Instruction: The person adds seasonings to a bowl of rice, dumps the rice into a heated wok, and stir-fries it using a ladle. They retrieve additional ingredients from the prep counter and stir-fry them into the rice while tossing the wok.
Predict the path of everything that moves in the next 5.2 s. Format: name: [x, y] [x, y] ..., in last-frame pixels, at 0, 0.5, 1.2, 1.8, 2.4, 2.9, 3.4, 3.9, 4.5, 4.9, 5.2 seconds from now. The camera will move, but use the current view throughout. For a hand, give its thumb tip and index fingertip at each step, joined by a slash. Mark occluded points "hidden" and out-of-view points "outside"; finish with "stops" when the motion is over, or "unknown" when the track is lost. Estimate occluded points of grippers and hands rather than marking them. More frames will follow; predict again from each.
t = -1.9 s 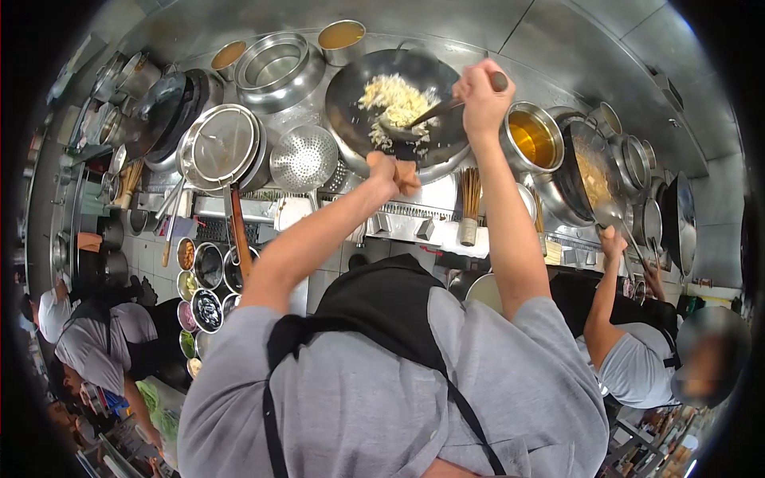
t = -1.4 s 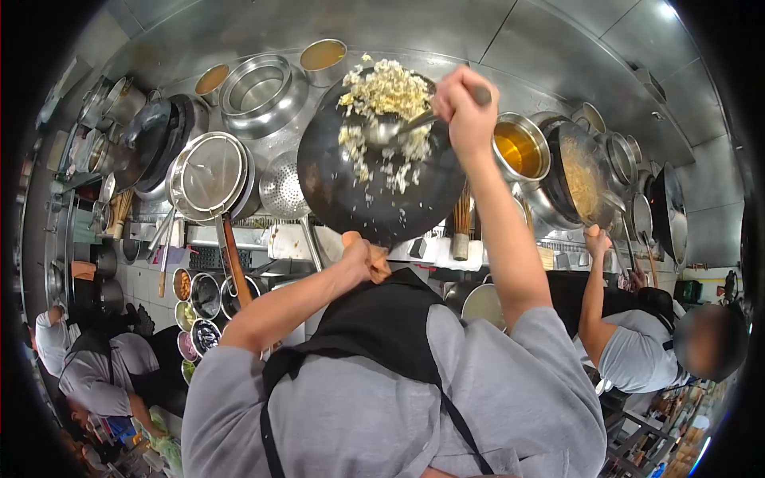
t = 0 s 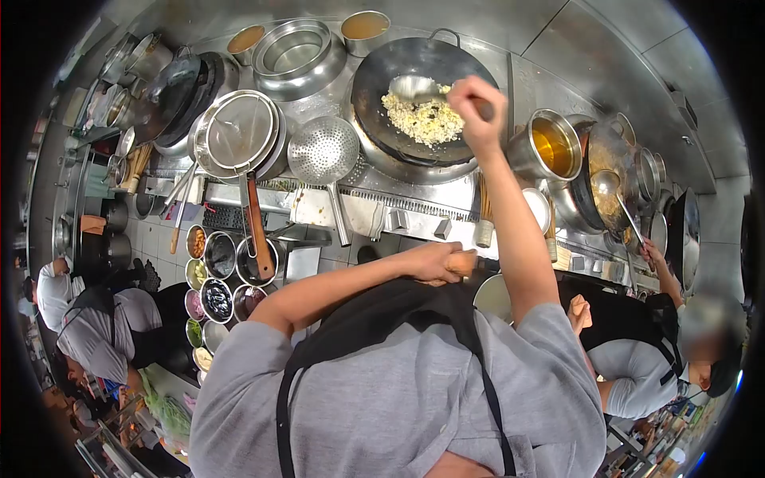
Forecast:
black wok: [423, 100] [423, 100] [423, 100] [432, 99] [440, 134] [443, 125] [430, 107] [426, 102] [436, 103] [432, 102] [437, 127]
long steel ladle with wooden grip: [442, 97] [487, 99] [465, 111] [454, 126] [500, 144] [488, 122] [526, 144] [488, 118] [491, 119] [475, 109] [502, 136]
orange cloth: [459, 263] [358, 266] [424, 192] [420, 170] [433, 192] [433, 195] [415, 170] [415, 167] [408, 180] [418, 166] [435, 181]
left hand: [455, 277]/[456, 251] [360, 296]/[383, 265] [435, 198]/[440, 204] [414, 143]/[425, 154] [432, 173]/[444, 175] [430, 180]/[439, 184] [414, 153]/[420, 158] [415, 150]/[421, 154] [401, 156]/[415, 163] [410, 148]/[407, 151] [428, 163]/[439, 166]
right hand: [467, 93]/[465, 97] [533, 67]/[530, 76] [519, 102]/[518, 111] [475, 133]/[475, 147] [542, 105]/[539, 117] [505, 56]/[512, 69] [621, 115]/[624, 128] [528, 96]/[531, 104] [545, 109]/[544, 118] [495, 77]/[498, 93] [547, 88]/[546, 101]

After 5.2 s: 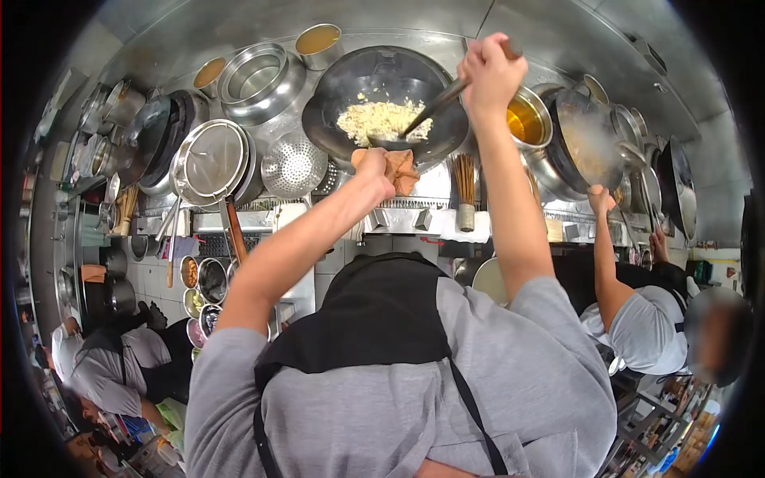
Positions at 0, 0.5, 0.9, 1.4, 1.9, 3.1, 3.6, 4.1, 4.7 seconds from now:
black wok: [385, 116] [379, 109] [379, 109] [376, 96] [376, 96] [380, 134] [389, 111] [385, 97] [385, 97]
long steel ladle with wooden grip: [438, 104] [399, 90] [410, 80] [392, 102] [449, 85] [401, 84] [415, 45] [428, 64] [405, 89]
orange cloth: [397, 170] [387, 180] [380, 190] [373, 189] [343, 201] [374, 235] [376, 204] [389, 179] [441, 263]
left hand: [387, 154]/[398, 155] [379, 170]/[386, 172] [377, 178]/[381, 178] [377, 172]/[384, 176] [348, 184]/[355, 184] [375, 211]/[384, 213] [376, 187]/[379, 187] [396, 165]/[403, 173] [441, 269]/[448, 257]
right hand: [472, 46]/[473, 58] [412, 23]/[419, 34] outside/[452, 17] [446, 70]/[440, 85] [513, 64]/[503, 79] [432, 54]/[439, 67] outside/[474, 10] [505, 69]/[504, 78] [447, 73]/[449, 76]

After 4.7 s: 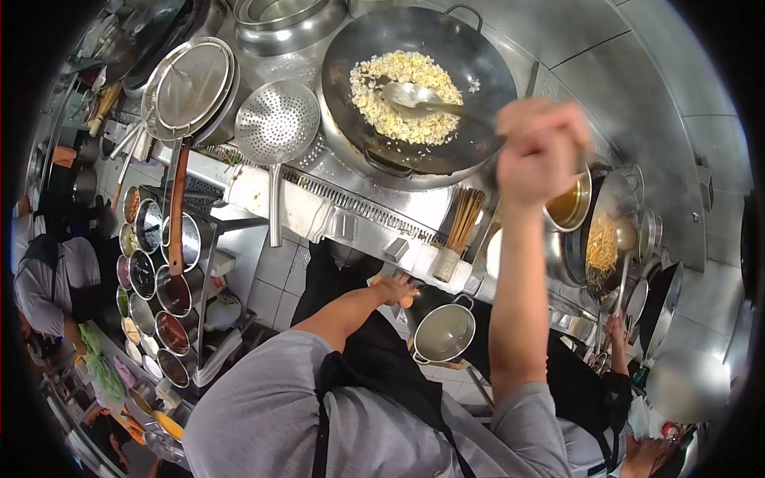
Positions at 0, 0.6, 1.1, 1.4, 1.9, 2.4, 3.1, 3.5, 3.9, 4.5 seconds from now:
black wok: [418, 91] [418, 91] [418, 91] [418, 91] [418, 91] [418, 91] [403, 103] [394, 118] [417, 90] [417, 83]
long steel ladle with wooden grip: [460, 110] [530, 104] [558, 180] [412, 159] [490, 90] [499, 157] [488, 147] [435, 88] [456, 7] [448, 171]
orange cloth: [398, 292] [405, 310] [371, 226] [394, 179] [392, 177] [306, 212] [380, 204] [339, 235] [348, 198] [369, 168]
left hand: [395, 298]/[409, 287] [400, 322]/[416, 304] [369, 250]/[362, 219] [379, 196]/[387, 172] [379, 192]/[386, 170] [319, 195]/[324, 190] [384, 172]/[401, 177] [346, 216]/[355, 219] [354, 187]/[360, 187] [373, 146]/[382, 155]
right hand: [543, 125]/[544, 132] [618, 103]/[613, 117] [635, 174]/[632, 194] [485, 145]/[481, 166] [608, 83]/[608, 95] [586, 167]/[583, 183] [605, 121]/[608, 141] [522, 69]/[524, 107] [640, 17]/[588, 54] [444, 240]/[441, 222]

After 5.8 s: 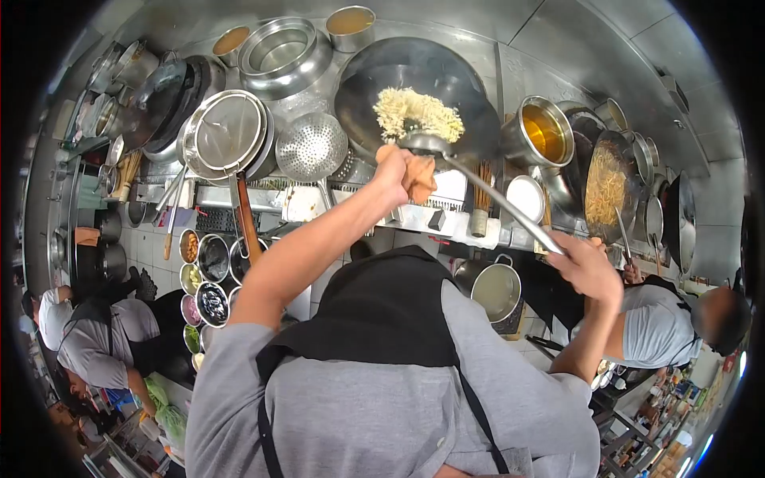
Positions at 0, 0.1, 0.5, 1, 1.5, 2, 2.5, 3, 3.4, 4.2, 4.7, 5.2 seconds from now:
black wok: [416, 116] [420, 101] [412, 103] [400, 99] stops
long steel ladle with wooden grip: [496, 197] [477, 173] [494, 137] [424, 141] [401, 192] [401, 192] [401, 192] [401, 192] [401, 192] [470, 140] [442, 141] hidden
orange cloth: [415, 174] [404, 178] [401, 178] [376, 191] [272, 250] [281, 454] [364, 477] outside outside [376, 81] [260, 240] [350, 452]
small steel bowl: hidden hidden hidden hidden outside outside outside outside outside [388, 76] [245, 214] [321, 460]
left hand: [410, 159]/[417, 163] [404, 161]/[408, 163] [399, 163]/[402, 164] [364, 159]/[386, 169] [252, 254]/[246, 237] [272, 463]/[270, 457] outside outside outside [369, 92]/[364, 73] [253, 227]/[247, 215] [340, 458]/[340, 453]
right hand: [547, 250]/[544, 230] [516, 220]/[517, 202] [504, 210]/[502, 199] [430, 187]/[440, 167] [289, 247]/[266, 231] [296, 359]/[300, 353] [273, 396]/[276, 392] [279, 405]/[278, 397] [270, 342]/[270, 334] [475, 199]/[473, 190] [456, 170]/[464, 150] [264, 413]/[247, 402]

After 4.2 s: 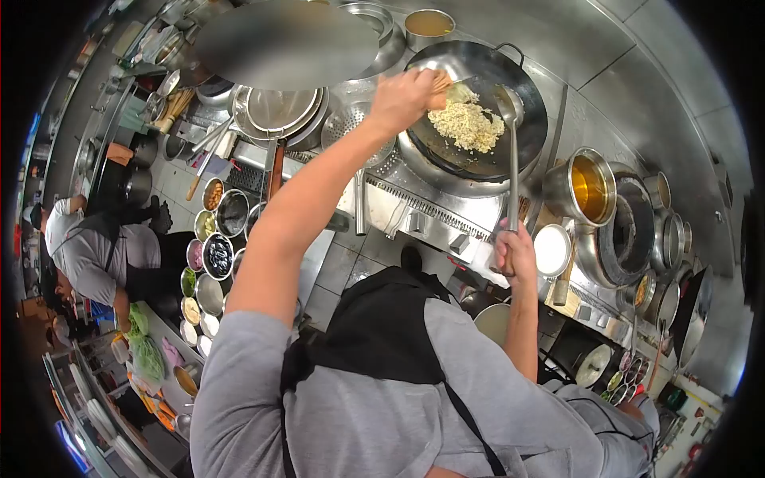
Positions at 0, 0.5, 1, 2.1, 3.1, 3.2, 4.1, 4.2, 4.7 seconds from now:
long steel ladle with wooden grip: [514, 173] [487, 167] hidden [483, 173] stops
orange cloth: [438, 88] [278, 210] [302, 438] [304, 347] [295, 372] [291, 380] [274, 322] [297, 311] [383, 271]
small steel bowl: [449, 86] [268, 181] [272, 436] hidden hidden hidden hidden hidden hidden
squeeze bottle of dark sauce: [239, 370] [239, 370] [239, 370] [283, 250] [218, 368] [218, 380] [226, 379] stops
left hand: [428, 97]/[427, 76] [275, 195]/[273, 182] [291, 441]/[292, 436] [298, 334]/[300, 335] [283, 364]/[289, 360] [281, 372]/[287, 368] [255, 310]/[267, 297] [286, 305]/[302, 291] [394, 255]/[393, 250]
right hand: [503, 234]/[503, 224] [493, 199]/[507, 182] [232, 374]/[220, 359] [253, 227]/[227, 244] [209, 382]/[200, 364] [213, 393]/[205, 377] [270, 326]/[270, 312] [296, 320]/[292, 305] [448, 275]/[447, 274]

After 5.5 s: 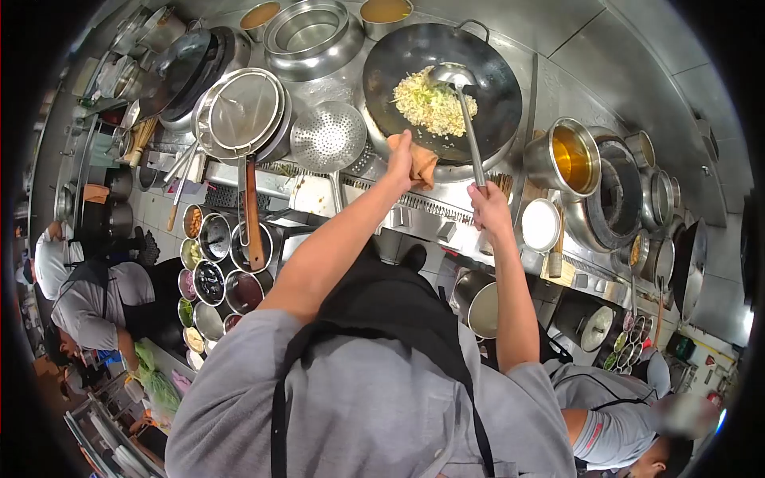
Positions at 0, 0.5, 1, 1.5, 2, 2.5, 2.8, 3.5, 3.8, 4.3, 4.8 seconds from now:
black wok: [441, 92] [440, 93] [438, 126] [440, 127] [446, 102] [449, 98] [446, 96] [445, 117] [424, 142] [435, 117] [437, 107]
long steel ladle with wooden grip: [471, 140] [449, 150] [507, 211] [510, 213] [541, 155] [489, 132] [460, 153] [497, 191] [508, 176] [510, 161] [488, 106]
orange cloth: [417, 161] [423, 161] [429, 189] [420, 205] [419, 173] [422, 168] [427, 164] [426, 186] [402, 230] [405, 207] [411, 179]
left hand: [409, 133]/[421, 146] [424, 142]/[416, 152] [424, 165]/[437, 170] [421, 184]/[431, 189] [419, 158]/[425, 161] [417, 138]/[430, 150] [424, 141]/[429, 147] [419, 167]/[427, 170] [401, 208]/[409, 210] [406, 190]/[412, 191] [418, 160]/[425, 168]
right hand: [473, 191]/[471, 199] [461, 209]/[471, 204] [541, 266]/[545, 248] [548, 283]/[551, 267] [536, 214]/[533, 210] [481, 173]/[487, 173] [489, 215]/[495, 205] [525, 246]/[531, 234] [538, 268]/[542, 246] [531, 238]/[519, 224] [535, 73]/[527, 96]

